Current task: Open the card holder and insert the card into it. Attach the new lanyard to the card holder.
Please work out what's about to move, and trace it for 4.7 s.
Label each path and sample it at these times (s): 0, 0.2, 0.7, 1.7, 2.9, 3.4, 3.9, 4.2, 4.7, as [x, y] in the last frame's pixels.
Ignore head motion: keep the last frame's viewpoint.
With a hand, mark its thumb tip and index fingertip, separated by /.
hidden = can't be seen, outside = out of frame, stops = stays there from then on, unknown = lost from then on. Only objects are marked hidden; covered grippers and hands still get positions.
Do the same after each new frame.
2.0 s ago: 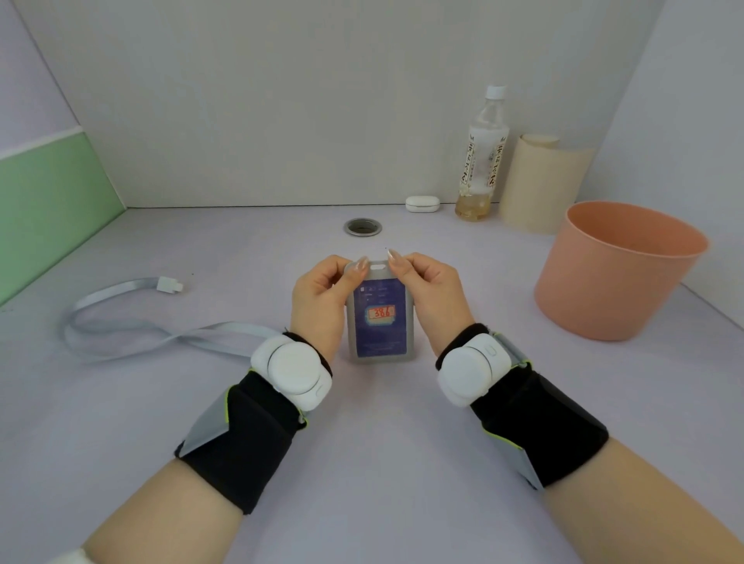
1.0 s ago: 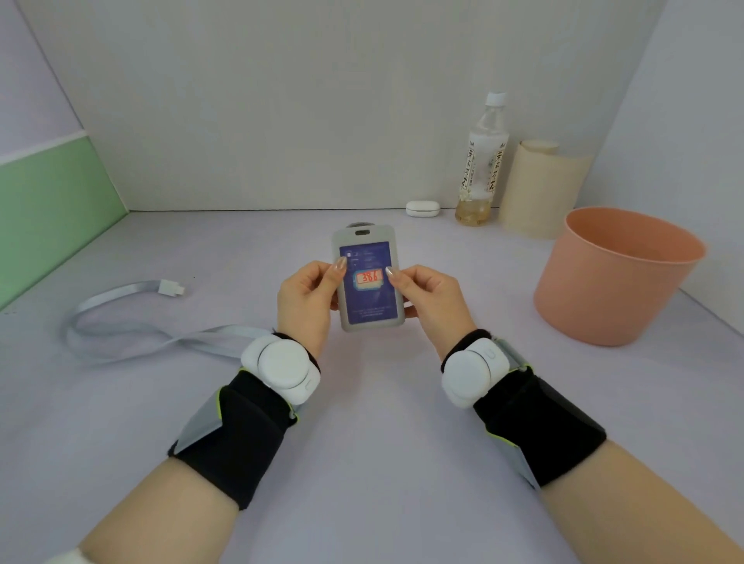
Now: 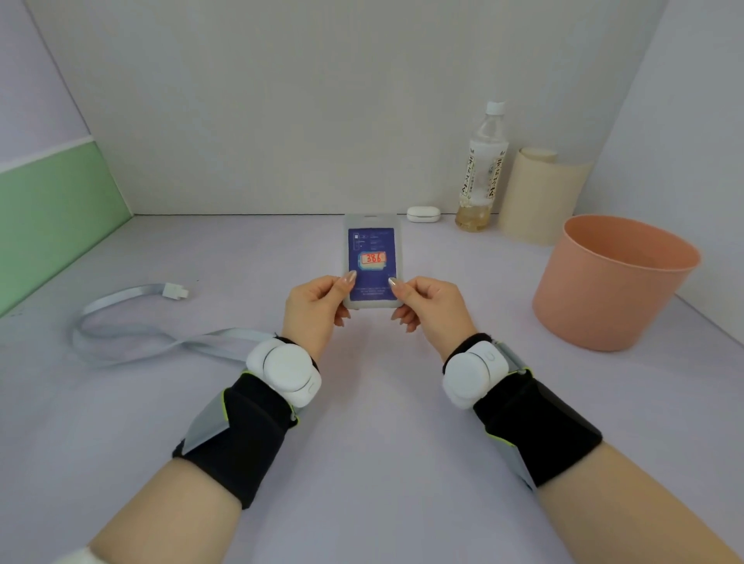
gray card holder with blue card: [372, 262] [371, 264] [372, 307] [374, 342] stops
gray lanyard with white clip: [160, 336] [160, 336] [160, 336] [160, 336] [168, 337] [193, 348] [227, 301] [258, 313] [267, 314]
left hand: [350, 269]/[357, 290] [352, 273]/[359, 282] [354, 306]/[359, 308] [325, 300]/[322, 285] [184, 294]/[171, 285] [234, 281]/[229, 278] [336, 267]/[341, 255] [369, 260]/[379, 272] [375, 262]/[375, 278]
right hand: [391, 275]/[391, 297] [391, 276]/[385, 292] [394, 301]/[394, 293] [374, 305]/[381, 293] [198, 314]/[207, 290] [248, 280]/[246, 292] [340, 262]/[340, 270] [386, 274]/[389, 274] [383, 285]/[383, 282]

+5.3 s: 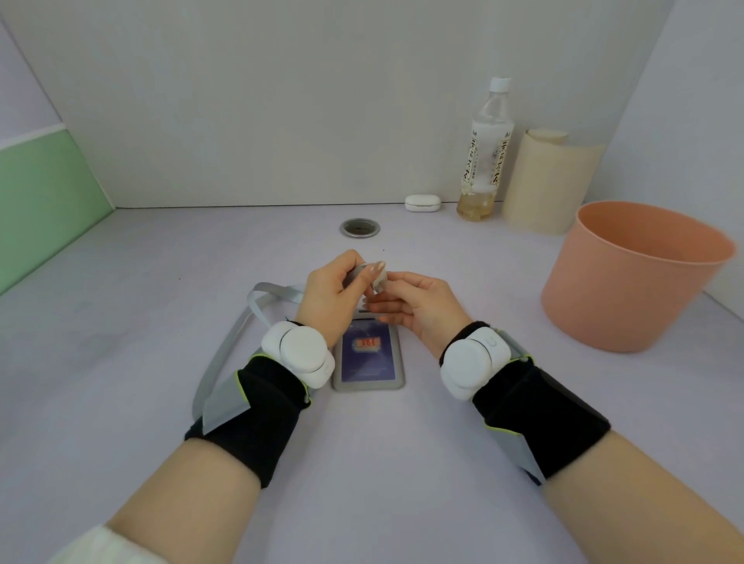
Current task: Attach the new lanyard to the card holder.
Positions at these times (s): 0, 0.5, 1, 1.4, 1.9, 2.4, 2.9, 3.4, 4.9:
gray card holder with blue card: [369, 350] [369, 350] [369, 350] [369, 350] [369, 350] [370, 344] [396, 324] [397, 315] [398, 322]
gray lanyard with white clip: [241, 323] [242, 326] [238, 329] [231, 319] [264, 388] [262, 393] [287, 324] [278, 344] [314, 319]
left hand: [379, 261]/[371, 283] [385, 266]/[373, 288] [351, 239]/[357, 268] [334, 240]/[340, 264] [324, 270]/[324, 297] [331, 273]/[331, 299] [315, 232]/[322, 246] [344, 241]/[351, 254] [392, 291]/[382, 222]
right hand: [375, 281]/[366, 277] [380, 283]/[367, 280] [389, 286]/[375, 263] [399, 278]/[388, 276] [407, 281]/[406, 306] [392, 313]/[396, 309] [396, 268]/[390, 274] [395, 254]/[387, 256] [392, 261]/[387, 265]

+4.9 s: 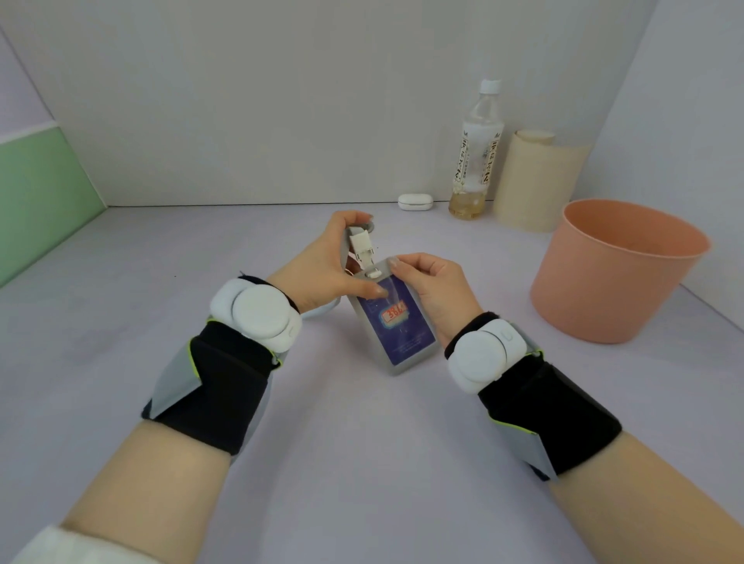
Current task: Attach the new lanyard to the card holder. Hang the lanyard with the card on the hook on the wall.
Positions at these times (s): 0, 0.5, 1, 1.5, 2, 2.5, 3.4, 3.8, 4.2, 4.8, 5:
gray card holder with blue card: [394, 315] [393, 315] [377, 305] [357, 281] [368, 280] [365, 280] [384, 288] [380, 288] [354, 223] [352, 152] [351, 81]
gray lanyard with white clip: [314, 312] [316, 309] [322, 290] [308, 286] [344, 217] [323, 291] [315, 287] [359, 152] [370, 38] [354, 15] outside
left hand: [387, 286]/[378, 220] [379, 256]/[377, 227] [378, 237]/[374, 218] [352, 213]/[357, 193] [359, 209]/[359, 185] [352, 202]/[362, 189] [347, 168]/[371, 164] [364, 74]/[384, 55] outside outside outside
right hand: [388, 257]/[382, 261] [388, 256]/[384, 260] [375, 239]/[374, 250] [353, 217]/[360, 233] [365, 210]/[366, 226] [367, 207]/[368, 225] [377, 217]/[384, 236] [374, 206]/[382, 228] [368, 90]/[357, 86] outside/[326, 1] outside

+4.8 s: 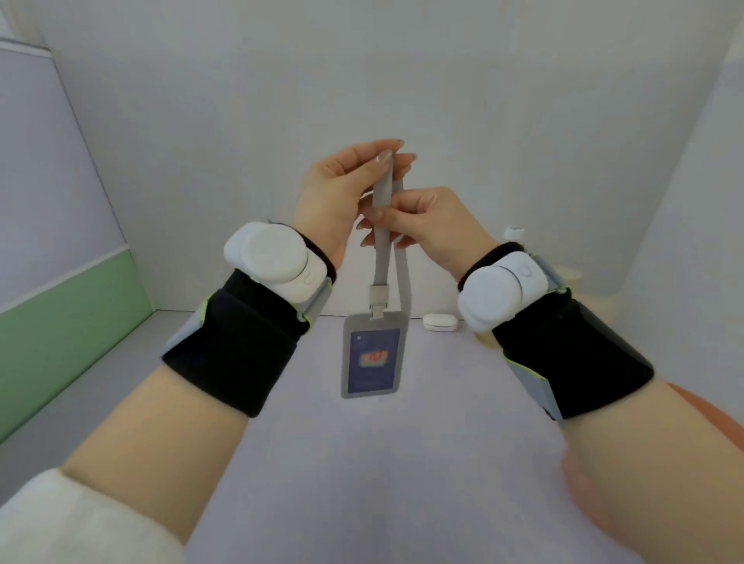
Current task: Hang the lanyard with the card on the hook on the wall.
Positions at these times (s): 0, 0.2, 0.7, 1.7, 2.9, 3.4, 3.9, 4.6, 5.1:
gray card holder with blue card: [373, 356] [377, 288] [406, 37] hidden hidden hidden hidden hidden hidden
gray lanyard with white clip: [384, 227] [383, 179] outside outside hidden hidden hidden hidden hidden
left hand: [387, 154]/[403, 144] [390, 106]/[404, 100] outside unknown
right hand: [363, 206]/[360, 218] [365, 193]/[363, 202] outside outside unknown

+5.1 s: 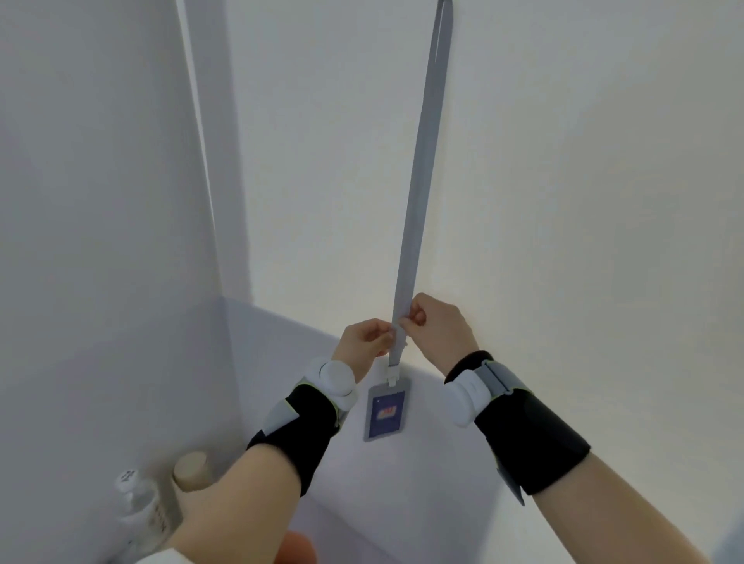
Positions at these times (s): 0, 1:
gray card holder with blue card: [387, 410] [395, 423]
gray lanyard with white clip: [420, 186] [419, 207]
left hand: [390, 334]/[399, 336] [378, 388]/[384, 384]
right hand: [404, 315]/[412, 322] [408, 389]/[409, 396]

